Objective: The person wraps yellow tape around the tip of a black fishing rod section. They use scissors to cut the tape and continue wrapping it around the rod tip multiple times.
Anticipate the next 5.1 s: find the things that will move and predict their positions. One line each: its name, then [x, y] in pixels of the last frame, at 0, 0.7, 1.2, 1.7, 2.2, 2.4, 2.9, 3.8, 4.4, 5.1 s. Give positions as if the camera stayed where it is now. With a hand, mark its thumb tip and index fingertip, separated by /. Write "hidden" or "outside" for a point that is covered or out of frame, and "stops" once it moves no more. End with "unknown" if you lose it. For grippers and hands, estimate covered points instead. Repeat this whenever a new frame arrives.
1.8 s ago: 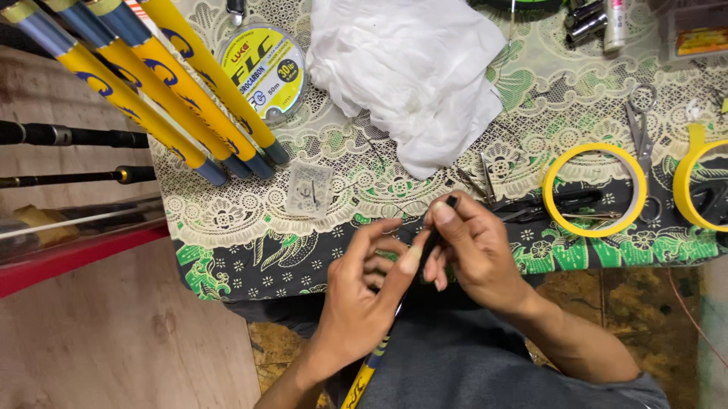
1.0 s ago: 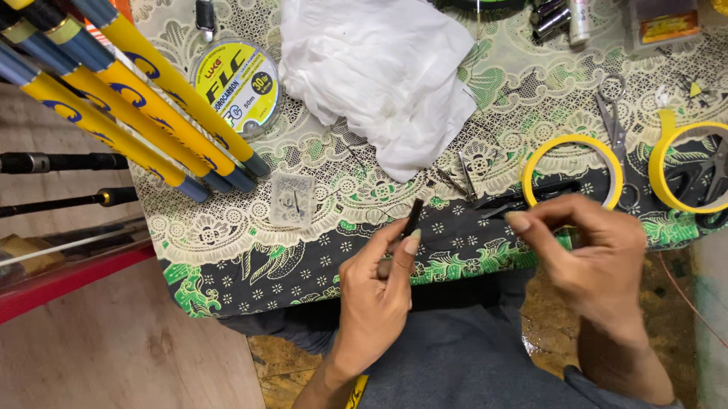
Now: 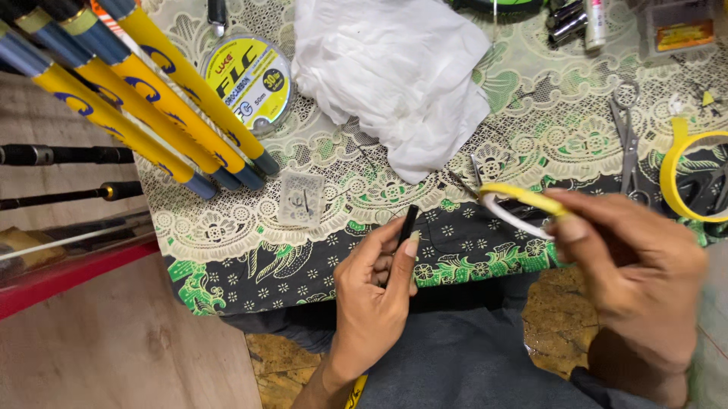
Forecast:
yellow and black telescopic fishing rod: [392, 261] [390, 289] [386, 291] [386, 292] [385, 292] [386, 291] [387, 291] [378, 325] stops
narrow yellow tape roll: [532, 212] [466, 244] [463, 238] [464, 239] [463, 238] [464, 236] [465, 236] [473, 223] [475, 228] [467, 229]
left hand: [413, 250]/[412, 225] [413, 264]/[402, 228] [413, 260]/[407, 228] [414, 260]/[408, 227] [416, 260]/[406, 227] [414, 259]/[408, 226] [413, 260]/[410, 228] [402, 271]/[409, 235] [404, 270]/[401, 270] [408, 264]/[431, 275]
right hand: [565, 219]/[555, 198] [438, 248]/[444, 258] [432, 242]/[438, 251] [434, 243]/[438, 253] [432, 242]/[435, 251] [433, 241]/[437, 251] [434, 241]/[437, 248] [457, 243]/[464, 258] [461, 251]/[471, 271] [452, 252]/[457, 270]

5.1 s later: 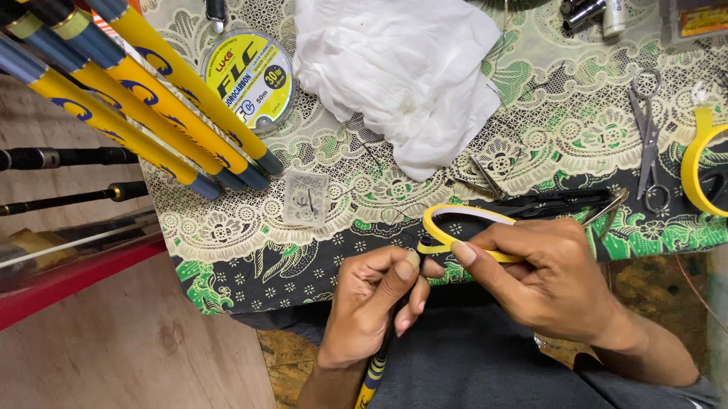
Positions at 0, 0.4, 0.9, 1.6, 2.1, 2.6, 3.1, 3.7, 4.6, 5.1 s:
yellow and black telescopic fishing rod: [388, 332] [388, 343] [388, 347] [406, 334] [424, 321] [443, 292] [458, 314] [436, 355] [423, 358] [418, 358]
narrow yellow tape roll: [474, 233] [466, 236] [458, 236] [471, 276] [516, 236] [561, 152] [566, 192] [495, 264] [479, 273] [474, 271]
left hand: [414, 268]/[437, 278] [414, 270]/[446, 287] [420, 260]/[436, 294] [383, 269]/[396, 286] [416, 332]/[431, 343] [423, 314]/[447, 320] [439, 331]/[446, 352] [449, 323]/[469, 340] [436, 320]/[427, 347] [437, 320]/[444, 349]
right hand: [459, 255]/[465, 273] [452, 254]/[455, 271] [433, 245]/[416, 251] [461, 216]/[448, 221] [525, 156]/[510, 163] [599, 52]/[564, 66] [573, 173]/[540, 173] [492, 306]/[470, 297] [475, 313]/[451, 308] [473, 316]/[449, 311]

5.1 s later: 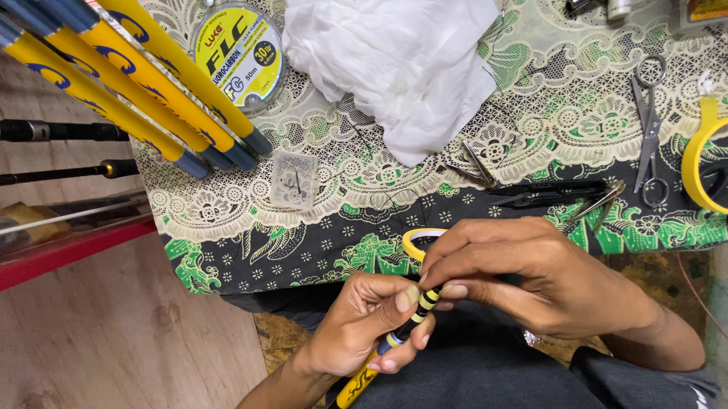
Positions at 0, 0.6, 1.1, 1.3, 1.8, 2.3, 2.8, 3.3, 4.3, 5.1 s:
yellow and black telescopic fishing rod: [392, 340] [424, 305] [389, 321] [372, 345] [363, 327] [358, 328] [362, 332] [358, 337] [363, 354] [357, 341]
narrow yellow tape roll: [453, 253] [503, 188] [453, 232] [448, 250] [464, 237] [448, 242] [434, 242] [417, 244] [415, 254] [415, 245]
black thread snips: [549, 194] [549, 194] [549, 194] [549, 194] [549, 194] [549, 194] [549, 194] [547, 198] hidden [571, 196]
left hand: [416, 303]/[423, 333] [415, 308]/[436, 311] [422, 280]/[403, 304] [419, 281]/[414, 269] [384, 284]/[401, 287] [379, 263]/[392, 291] [408, 271]/[407, 273] [407, 274]/[406, 279] [421, 288]/[417, 278] [418, 277]/[412, 274]
right hand: [449, 299]/[426, 293] [510, 196]/[491, 192] [429, 243]/[424, 245] [417, 258]/[409, 250] [442, 266]/[476, 298] [430, 275]/[447, 293] [449, 289]/[432, 270] [539, 221]/[546, 198] [419, 272]/[501, 272] [466, 279]/[461, 230]

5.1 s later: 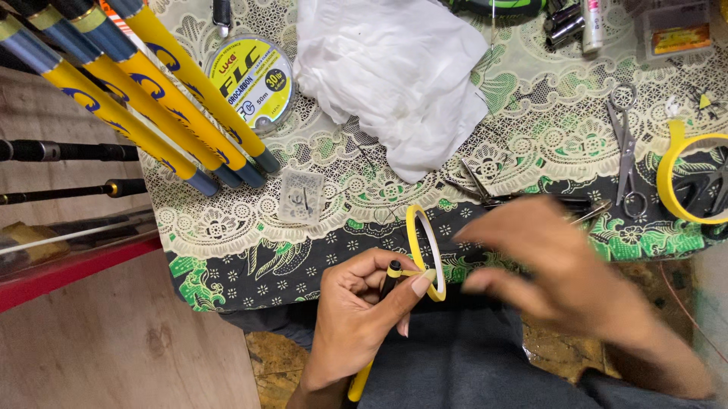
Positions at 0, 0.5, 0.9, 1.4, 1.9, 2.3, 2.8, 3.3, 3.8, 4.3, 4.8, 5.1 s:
yellow and black telescopic fishing rod: [372, 347] [368, 334] [376, 337] [388, 332] [405, 315] [420, 299] [435, 291] [436, 289] [400, 330] [399, 327] [400, 325] [389, 323]
narrow yellow tape roll: [425, 252] [544, 201] [576, 179] stops
left hand: [427, 284]/[422, 282] [397, 283]/[399, 252] [410, 282]/[400, 253] [410, 285]/[406, 251] [400, 263]/[435, 274] [412, 300]/[437, 307] [419, 309]/[446, 310] [418, 309]/[448, 300] [410, 301]/[419, 328] [410, 297]/[419, 326] [409, 298]/[422, 308] [401, 288]/[423, 281]
right hand: [472, 285]/[466, 239] [522, 266]/[522, 250] [521, 230]/[520, 239] [417, 270]/[406, 264] [457, 212]/[460, 218] [499, 166]/[494, 175] [537, 134]/[527, 147] [523, 155]/[511, 161] [437, 273]/[419, 274] [432, 280]/[418, 279] [434, 280]/[412, 274] [434, 269]/[407, 258]

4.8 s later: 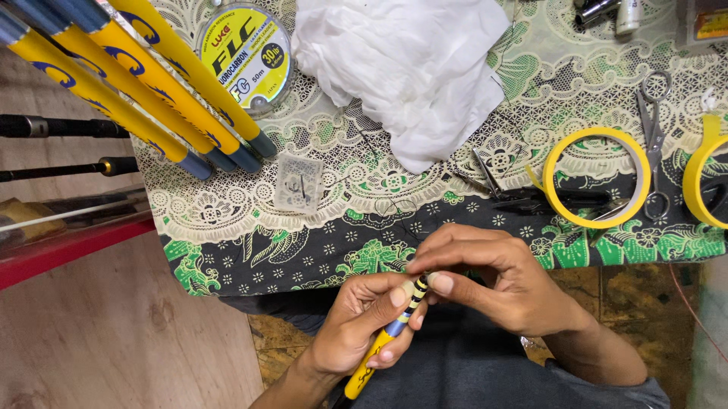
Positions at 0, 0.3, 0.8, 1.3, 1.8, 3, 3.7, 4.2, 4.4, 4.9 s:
yellow and black telescopic fishing rod: [394, 329] [383, 322] [378, 317] [383, 319] [393, 317] [419, 257] [413, 245] [409, 253] [408, 258] [403, 277]
narrow yellow tape roll: [596, 177] [596, 177] [596, 177] [596, 177] [596, 177] [596, 177] [600, 179] [560, 216] [495, 250] [481, 250]
left hand: [405, 300]/[419, 310] [397, 287]/[421, 279] [392, 275]/[411, 271] [395, 287]/[415, 263] [397, 299]/[418, 271] [433, 254]/[426, 242] [424, 257]/[423, 239] [422, 258]/[423, 239] [423, 262]/[423, 241] [422, 271]/[415, 233]
right hand: [432, 286]/[409, 277] [433, 271]/[406, 257] [422, 259]/[394, 243] [418, 257]/[402, 239] [425, 253]/[416, 238] [442, 221]/[449, 229] [538, 212]/[566, 184] [548, 240]/[542, 215] [509, 269]/[495, 250] [457, 254]/[462, 266]

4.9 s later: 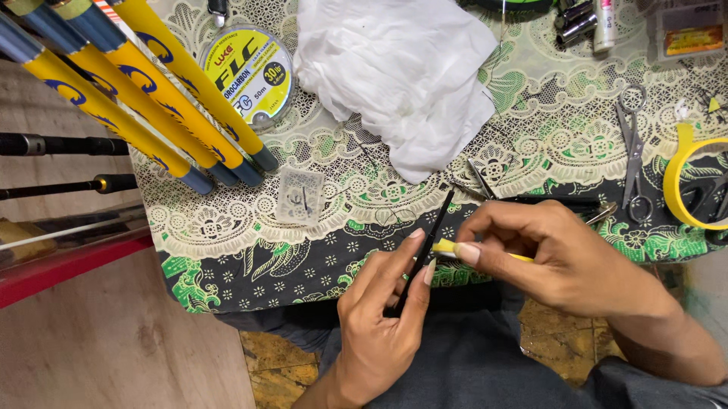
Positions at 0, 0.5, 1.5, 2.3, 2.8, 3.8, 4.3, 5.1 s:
yellow and black telescopic fishing rod: [409, 282] [406, 290] [401, 293] stops
right hand: [460, 258]/[465, 269] [450, 259]/[458, 273] [460, 246]/[465, 261] [466, 241]/[467, 255] [470, 239]/[471, 254] stops

